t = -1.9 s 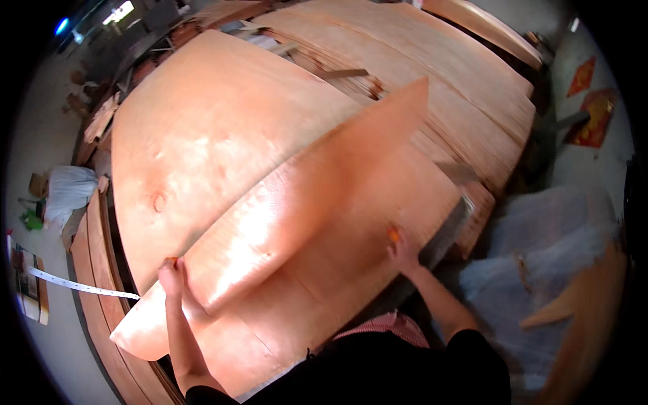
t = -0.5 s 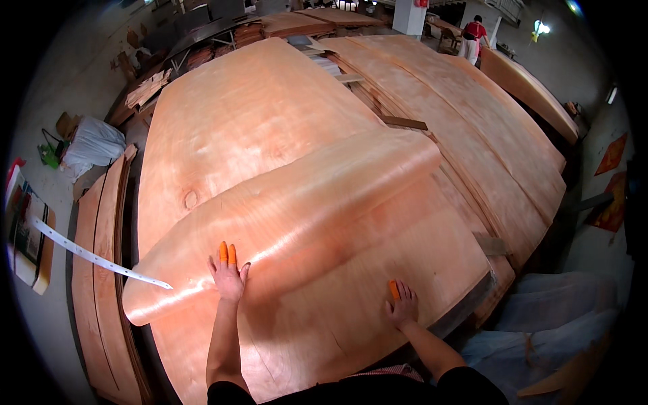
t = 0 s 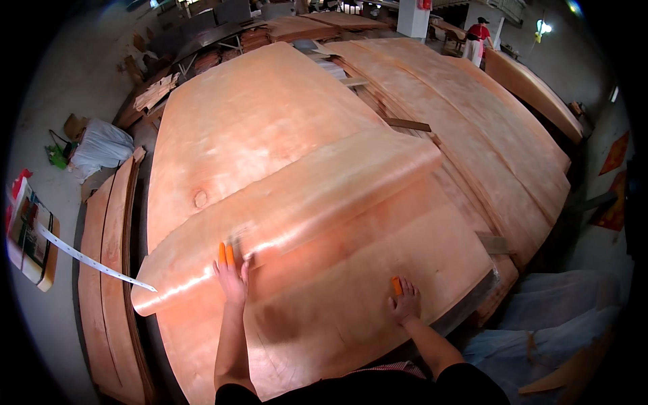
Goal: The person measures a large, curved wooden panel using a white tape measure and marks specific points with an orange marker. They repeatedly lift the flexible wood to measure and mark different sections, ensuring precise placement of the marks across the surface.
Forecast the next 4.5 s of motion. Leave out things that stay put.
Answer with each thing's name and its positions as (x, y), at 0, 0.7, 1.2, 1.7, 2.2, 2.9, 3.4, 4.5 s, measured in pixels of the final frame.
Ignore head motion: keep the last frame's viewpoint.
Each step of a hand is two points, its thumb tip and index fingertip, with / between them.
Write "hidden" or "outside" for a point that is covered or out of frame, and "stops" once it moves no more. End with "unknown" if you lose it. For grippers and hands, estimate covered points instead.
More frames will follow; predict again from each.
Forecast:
white paper tape strip: (96, 264) (96, 264) (97, 243) (130, 240) (112, 255) (164, 265) (190, 288) (270, 337)
left hand: (246, 263)/(230, 248) (81, 272)/(82, 264) (86, 249)/(90, 243) (112, 238)/(115, 235) (108, 260)/(112, 256) (164, 277)/(169, 274) (208, 316)/(215, 308) (137, 322)/(150, 301)
right hand: (390, 299)/(400, 281) (389, 289)/(394, 273) (405, 312)/(406, 299) (388, 322)/(386, 311) (376, 331)/(372, 325) (353, 332)/(348, 328) (186, 306)/(186, 299) (273, 323)/(268, 322)

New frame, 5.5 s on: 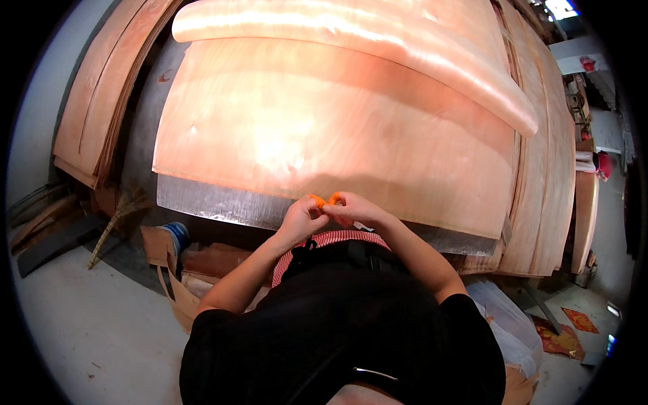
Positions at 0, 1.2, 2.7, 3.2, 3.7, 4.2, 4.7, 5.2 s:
white paper tape strip: (329, 207) (322, 185) (329, 184) (349, 141) (332, 137) (334, 131) (427, 151) (401, 207)
left hand: (331, 217)/(325, 212) (295, 165)/(286, 167) (314, 201)/(310, 172) (313, 198)/(308, 171) (325, 147)/(316, 119) (328, 150)/(317, 122) (331, 148)/(321, 121) (346, 214)/(346, 182)
right hand: (324, 208)/(331, 211) (316, 180)/(318, 180) (326, 182)/(329, 181) (351, 143)/(349, 148) (328, 131)/(327, 134) (340, 136)/(342, 139) (428, 155)/(420, 157) (404, 206)/(399, 207)

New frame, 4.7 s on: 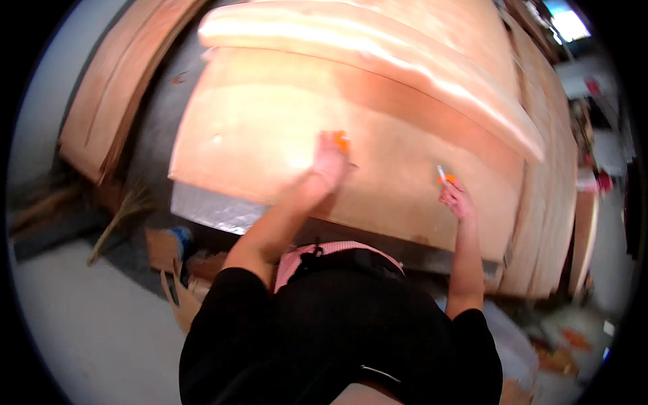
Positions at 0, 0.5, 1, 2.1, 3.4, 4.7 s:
white paper tape strip: (444, 177) (414, 228) (407, 222) (399, 216) (447, 235) (447, 236)
left hand: (353, 168)/(345, 140) (364, 233)/(366, 202) (388, 245)/(396, 219) (387, 241)/(397, 217) (422, 248)/(433, 231) (436, 254)/(444, 238)
right hand: (445, 181)/(437, 182) (417, 227)/(413, 228) (403, 217)/(401, 219) (397, 216)/(397, 216) (451, 238)/(449, 236) (446, 237)/(446, 236)

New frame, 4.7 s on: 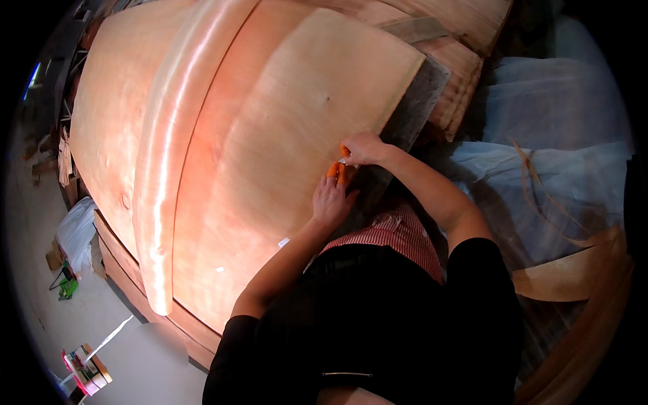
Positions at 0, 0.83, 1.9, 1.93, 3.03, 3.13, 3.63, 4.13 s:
large thin wood veneer sheet: (152, 122) (152, 122) (152, 122) (152, 122) (152, 122) (152, 122) (152, 122) (159, 163)
white paper tape strip: (345, 161) (351, 158) (302, 140) (302, 140) hidden hidden (395, 128) (376, 155)
left hand: (357, 194)/(343, 172) (362, 195)/(348, 167) (333, 179)/(318, 157) (327, 176)/(311, 154) (323, 162)/(310, 146) (322, 160)/(310, 144) (209, 190)/(200, 185) (183, 221)/(164, 223)
right hand: (347, 162)/(350, 155) (356, 156)/(360, 145) (308, 138)/(313, 137) (307, 138)/(313, 136) (307, 122)/(308, 121) (314, 101)/(316, 99) (394, 131)/(387, 127) (376, 155)/(365, 150)

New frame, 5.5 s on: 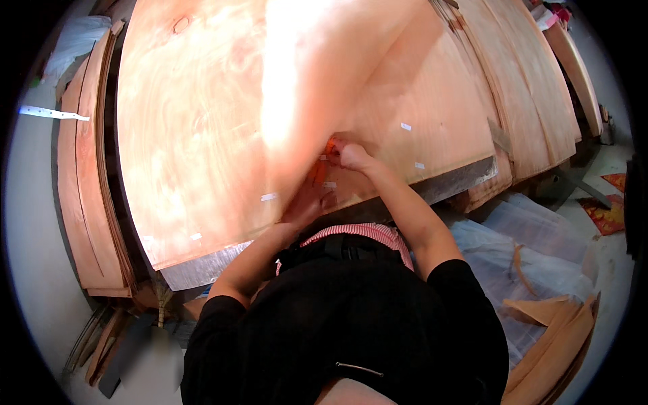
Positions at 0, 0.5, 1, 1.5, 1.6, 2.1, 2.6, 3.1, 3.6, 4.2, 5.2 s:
large thin wood veneer sheet: (253, 101) (261, 95) (258, 96) (264, 87) (265, 86) (271, 81) (292, 55) (303, 36) (311, 29) (307, 30) (254, 29)
large thin wood veneer sheet: hidden hidden hidden hidden hidden hidden hidden hidden (409, 63) (405, 79) (405, 79)
white paper tape strip: hidden hidden hidden hidden hidden (404, 157) (422, 134) (435, 109) (458, 137) (457, 172) (489, 147)
left hand: (336, 196)/(324, 163) (331, 201)/(321, 171) (334, 198)/(326, 171) (334, 212)/(341, 212) (320, 188)/(330, 193) (313, 128)/(321, 134) (368, 102)/(357, 111) (400, 105)/(389, 108) (398, 96)/(385, 102) (265, 75)/(262, 86) (161, 138)/(154, 144)
right hand: (327, 154)/(325, 151) (337, 160)/(335, 156) (334, 146)/(337, 138) (384, 134)/(378, 135) (396, 146)/(387, 147) (392, 165)/(397, 155) (388, 149)/(413, 128) (393, 123)/(427, 102) (428, 138)/(444, 126) (447, 179)/(446, 173) (482, 149)/(484, 150)

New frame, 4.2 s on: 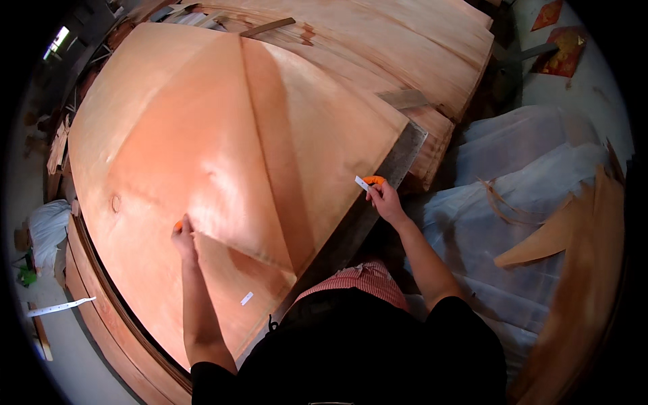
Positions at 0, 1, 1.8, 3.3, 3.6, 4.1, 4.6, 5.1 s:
large thin wood veneer sheet: (187, 162) (163, 177) (196, 99) stops
large thin wood veneer sheet: (324, 152) (324, 152) (324, 152) (324, 152) (324, 152) (294, 117) (271, 129) (265, 141)
white paper tape strip: (362, 183) (389, 127) (384, 120) (387, 113) (387, 113) (387, 113) hidden hidden
left hand: (185, 215)/(190, 224) (155, 293)/(154, 299) (379, 159)/(376, 138) (382, 174)/(383, 149) (381, 177)/(384, 151) (369, 154)/(366, 148) (340, 162)/(343, 169) (348, 191)/(352, 196)
right hand: (372, 188)/(368, 184) (392, 130)/(396, 128) (376, 133)/(378, 130) (396, 125)/(395, 119) (397, 131)/(393, 119) (420, 147)/(426, 138) (416, 137)/(418, 127) (337, 169)/(330, 160)

